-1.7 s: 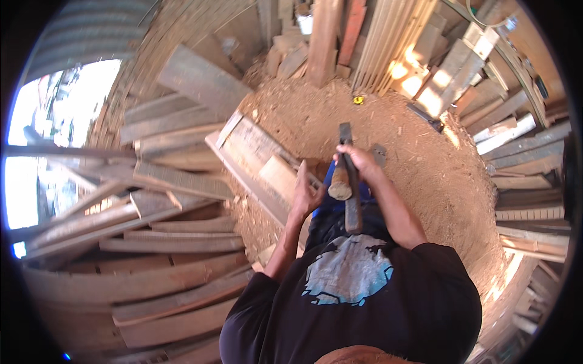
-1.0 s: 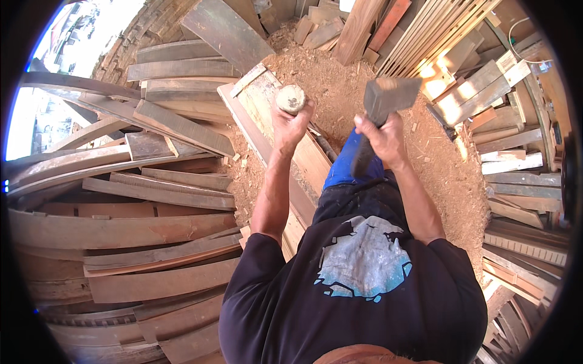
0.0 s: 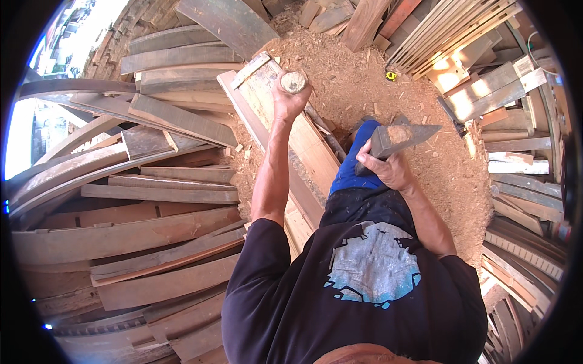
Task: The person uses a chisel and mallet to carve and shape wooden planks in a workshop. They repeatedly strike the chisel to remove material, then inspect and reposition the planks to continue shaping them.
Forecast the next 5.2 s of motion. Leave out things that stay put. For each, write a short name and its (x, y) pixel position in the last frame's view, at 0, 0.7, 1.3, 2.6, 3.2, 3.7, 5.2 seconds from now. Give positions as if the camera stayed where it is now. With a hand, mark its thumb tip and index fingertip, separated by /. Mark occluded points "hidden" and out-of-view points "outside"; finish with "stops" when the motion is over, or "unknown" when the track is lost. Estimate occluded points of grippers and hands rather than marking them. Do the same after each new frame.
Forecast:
wooden-handled chisel: (292, 84) (295, 86) (297, 88) (323, 102) (313, 100) (325, 99) (310, 92)
hatchet-shaped mallet with dark handle: (388, 141) (313, 99) (399, 86) (396, 93) (394, 97) (416, 94) (409, 90)
left hand: (310, 83)/(301, 77) (315, 100)/(310, 87) (315, 88)/(307, 81) (340, 106)/(336, 98) (330, 102)/(324, 93) (341, 103)/(337, 98) (327, 94)/(321, 89)
right hand: (362, 158)/(366, 154) (330, 112)/(332, 101) (361, 102)/(367, 88) (368, 104)/(373, 96) (378, 113)/(382, 100) (395, 107)/(400, 105) (388, 107)/(392, 99)

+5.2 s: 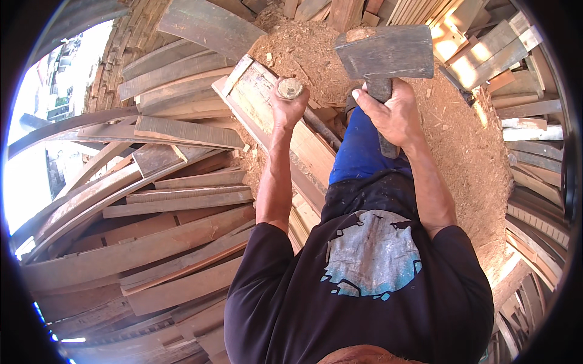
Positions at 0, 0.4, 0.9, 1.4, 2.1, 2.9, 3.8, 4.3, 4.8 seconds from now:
wooden-handled chisel: (290, 89) (305, 93) (280, 87) (283, 86) (294, 96) (294, 91) (276, 86) (290, 95) (272, 82)
hatchet-shaped mallet with dark handle: (382, 69) (353, 72) (366, 64) (385, 61) (325, 78) (341, 70) (362, 64) (305, 81) (338, 57)
left hand: (307, 88)/(300, 84) (321, 95)/(315, 87) (299, 84)/(292, 81) (302, 84)/(295, 81) (311, 96)/(305, 83) (310, 90)/(304, 85) (294, 84)/(287, 81) (306, 91)/(301, 77) (290, 77)/(283, 75)
right hand: (360, 93)/(366, 83) (338, 93)/(344, 81) (350, 92)/(357, 83) (360, 85)/(365, 79) (323, 101)/(327, 90) (334, 99)/(340, 87) (345, 92)/(351, 82) (321, 98)/(331, 93) (323, 85)/(326, 72)

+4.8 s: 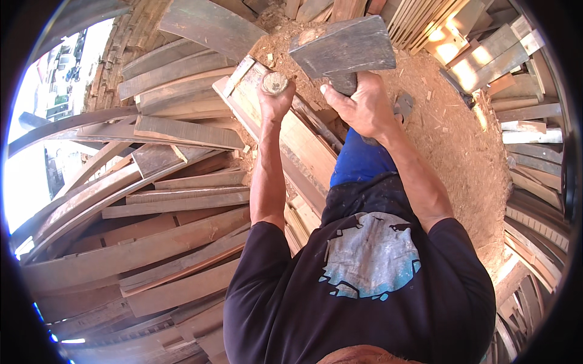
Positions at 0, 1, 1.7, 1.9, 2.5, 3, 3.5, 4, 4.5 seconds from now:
wooden-handled chisel: (274, 84) (279, 98) (266, 104) (277, 109) (267, 100) (276, 103) (289, 118) (333, 146) (393, 167)
hatchet-shaped mallet with dark handle: (343, 61) (298, 79) (292, 89) (288, 92) (312, 94) (304, 83) (312, 102) (390, 115) (417, 130)
left hand: (292, 79)/(285, 77) (297, 91)/(292, 80) (285, 93)/(275, 84) (296, 99)/(289, 89) (281, 89)/(272, 86) (296, 97)/(288, 87) (312, 112)/(303, 98) (364, 134)/(346, 121) (327, 137)/(313, 127)
right hand: (327, 88)/(331, 76) (313, 101)/(310, 87) (309, 115)/(310, 102) (306, 114)/(309, 98) (319, 122)/(322, 106) (314, 109)/(317, 95) (324, 128)/(324, 111) (368, 133)/(366, 120) (389, 148)/(395, 135)

